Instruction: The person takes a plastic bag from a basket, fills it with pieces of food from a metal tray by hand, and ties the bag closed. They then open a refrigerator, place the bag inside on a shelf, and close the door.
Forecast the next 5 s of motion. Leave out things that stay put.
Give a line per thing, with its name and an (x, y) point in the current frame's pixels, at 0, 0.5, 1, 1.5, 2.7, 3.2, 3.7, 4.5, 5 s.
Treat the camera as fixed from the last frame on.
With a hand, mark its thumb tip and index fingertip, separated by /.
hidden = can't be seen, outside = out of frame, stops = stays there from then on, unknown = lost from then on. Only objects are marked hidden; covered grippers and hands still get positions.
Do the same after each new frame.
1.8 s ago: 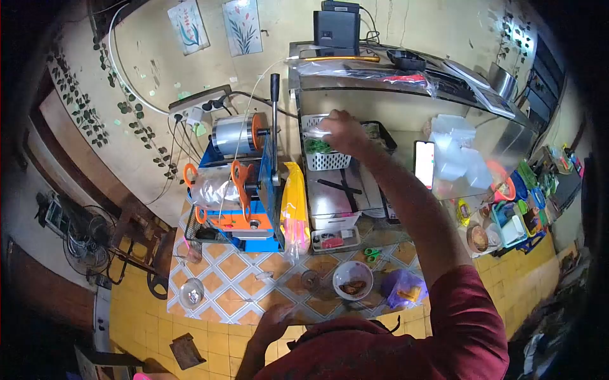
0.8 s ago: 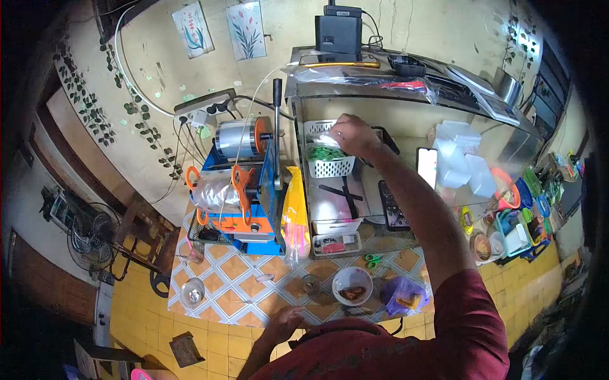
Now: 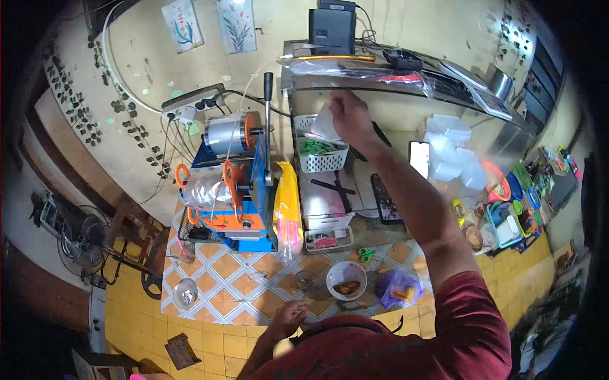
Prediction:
clear plastic bag: (325, 123) (410, 293) (486, 329) (509, 336) (555, 258) (558, 240) (556, 222) (557, 218) (551, 236)
left hand: (307, 313)/(308, 304) (397, 276)/(386, 239) (484, 297)/(481, 302) (514, 312)/(512, 310) (555, 259)/(555, 258) (559, 239)/(559, 238) (555, 224)/(554, 224) (556, 217)/(554, 216) (552, 235)/(551, 235)
right hand: (335, 100)/(337, 99) (429, 243)/(435, 239) (505, 317)/(506, 311) (516, 360)/(516, 360) (557, 264)/(557, 267) (560, 243)/(559, 242) (559, 222)/(558, 221) (560, 217)/(560, 217) (550, 214)/(548, 214)

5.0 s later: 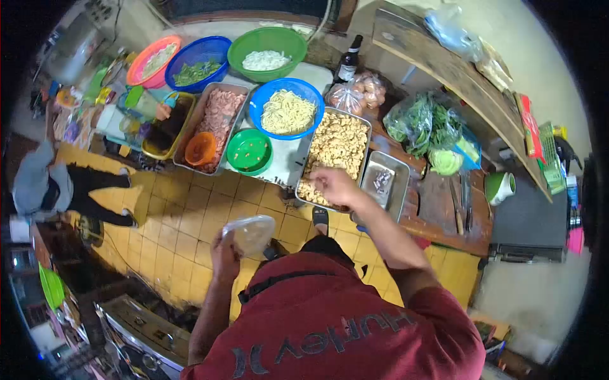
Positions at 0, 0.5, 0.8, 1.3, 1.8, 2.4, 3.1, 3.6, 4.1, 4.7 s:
clear plastic bag: (249, 235) (277, 194) (294, 166) (335, 162) (330, 168) (315, 178) (331, 162) (334, 162) (327, 165) (312, 183)
handful of beige food pieces: hidden hidden (330, 153) (339, 159) hidden hidden (348, 136) (335, 157) hidden hidden
left hand: (232, 233)/(236, 227) (261, 199)/(262, 193) (280, 165)/(281, 160) (338, 160)/(332, 148) (310, 161)/(319, 158) (296, 177)/(300, 171) (314, 153)/(322, 152) (340, 160)/(332, 148) (316, 156)/(322, 154) (294, 178)/(301, 170)
right hand: (314, 185)/(311, 181) (327, 168)/(320, 155) (329, 156)/(325, 150) (333, 142)/(325, 146) (333, 145)/(331, 147) (331, 162)/(329, 135) (342, 126)/(341, 126) (328, 140)/(322, 147) (338, 145)/(329, 146) (325, 175)/(329, 147)

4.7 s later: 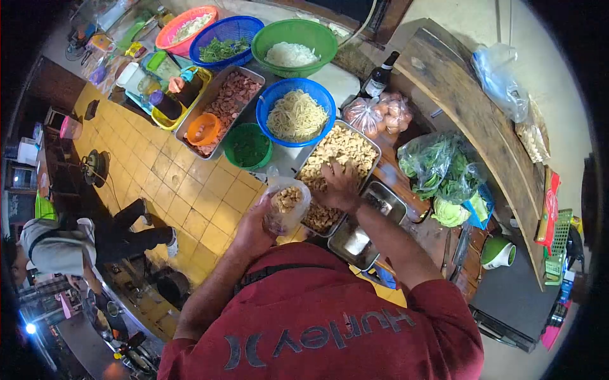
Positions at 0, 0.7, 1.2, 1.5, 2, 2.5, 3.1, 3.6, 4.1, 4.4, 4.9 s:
clear plastic bag: (285, 204) (312, 187) (317, 190) (310, 190) (262, 212) (291, 194) (315, 189) (312, 189) (300, 185) stops
handful of beige food pieces: hidden (345, 167) (323, 179) hidden hidden hidden (333, 180) (314, 185) (324, 178) (329, 174) (335, 170)
left hand: (267, 195)/(280, 186) (304, 180)/(311, 174) (315, 183)/(325, 174) (306, 189)/(311, 175) (242, 211)/(253, 201) (264, 182)/(281, 176) (322, 199)/(314, 175) (303, 186)/(309, 173) (274, 175)/(282, 170) (275, 178)/(284, 169) (287, 174)/(299, 169)
right hand: (312, 193)/(326, 164) (342, 152)/(340, 146) (326, 157)/(312, 167) (334, 167)/(325, 167) (309, 189)/(309, 167) (318, 185)/(315, 174) (330, 165)/(322, 161) (313, 170)/(301, 173) (331, 197)/(337, 168) (326, 204)/(329, 175) (330, 178)/(332, 164)

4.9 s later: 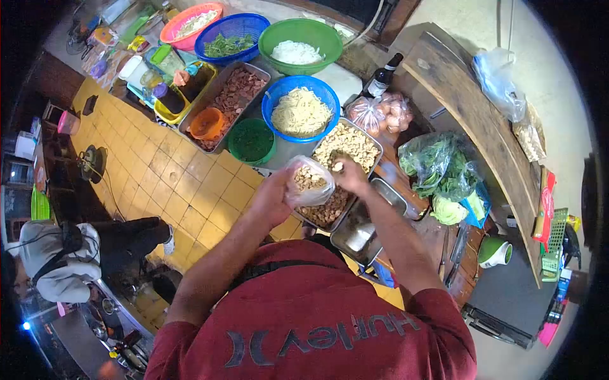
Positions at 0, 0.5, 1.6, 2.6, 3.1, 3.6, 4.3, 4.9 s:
clear plastic bag: (307, 182) (324, 175) (297, 180) (314, 181) (325, 184) (317, 182) stops
handful of beige food pieces: (338, 166) (336, 172) hidden (344, 171) (331, 178) hidden hidden hidden
left hand: (295, 166)/(307, 162) (313, 150)/(331, 151) (273, 167)/(286, 157) (299, 165)/(308, 155) (313, 157)/(329, 149) (293, 168)/(304, 160) (291, 185)/(296, 174) (295, 171)/(303, 167)
right hand: (334, 174)/(335, 161) (332, 155)/(324, 155) (313, 191)/(318, 158) (335, 159)/(334, 154) (321, 165)/(314, 163) (329, 166)/(318, 159) (328, 177)/(340, 148) (335, 171)/(335, 156)

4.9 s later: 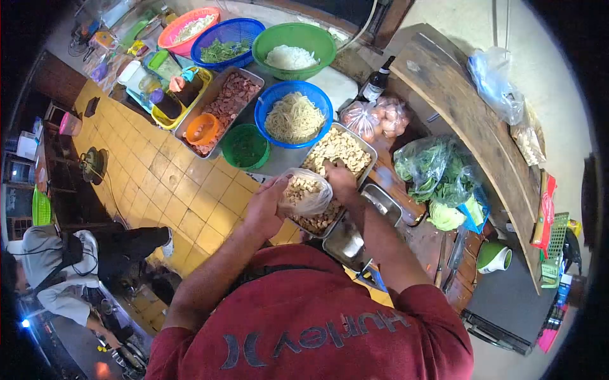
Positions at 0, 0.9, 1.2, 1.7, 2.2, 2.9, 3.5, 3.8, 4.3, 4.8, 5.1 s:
clear plastic bag: (304, 193) (315, 192) (311, 190) (310, 190) (241, 205) (292, 177) (313, 179) (310, 185) (308, 182) (293, 179) (294, 186)
handful of beige food pieces: hidden (323, 186) (316, 182) hidden hidden (330, 162) (333, 182) (321, 180) hidden hidden hidden
left hand: (283, 178)/(292, 174) (298, 168)/(315, 167) (303, 179)/(307, 171) (286, 172)/(287, 177) (217, 184)/(227, 184) (270, 153)/(278, 156) (298, 157)/(309, 156) (295, 161)/(311, 159) (293, 167)/(298, 163) (268, 156)/(268, 160) (278, 165)/(278, 169)
right hand: (328, 177)/(328, 161) (312, 171)/(307, 174) (314, 167)/(306, 171) (337, 151)/(334, 142) (321, 166)/(323, 156) (324, 167)/(324, 159) (325, 176)/(321, 164) (314, 160)/(308, 167) (348, 161)/(341, 154) (317, 208)/(321, 184) (320, 189)/(320, 172)

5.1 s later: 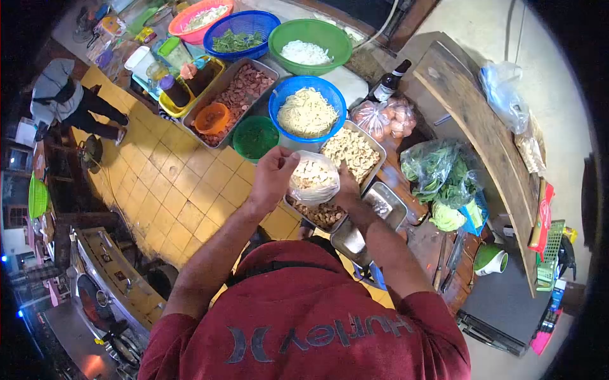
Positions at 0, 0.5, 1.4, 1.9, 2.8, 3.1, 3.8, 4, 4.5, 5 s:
clear plastic bag: (312, 179) (310, 176) (316, 181) (315, 175) (273, 153) (275, 152) (304, 158) (308, 161) (293, 159) (301, 158)
handful of beige food pieces: hidden hidden (323, 168) hidden hidden hidden hidden hidden hidden (349, 179)
left hand: (297, 157)/(296, 161) (294, 150)/(296, 157) (310, 151)/(311, 157) (305, 161)/(302, 161) (240, 120)/(248, 117) (250, 126)/(258, 126) (308, 135)/(308, 139) (312, 147)/(314, 153) (301, 146)/(297, 147) (299, 142)/(296, 145)
right hand: (331, 184)/(331, 167) (331, 180)/(332, 173) (319, 147)/(309, 155) (366, 159)/(360, 155) (309, 198)/(310, 178) (306, 197)/(308, 169) (319, 192)/(327, 163) (313, 196)/(326, 169) (316, 192)/(331, 173) (341, 178)/(349, 172)

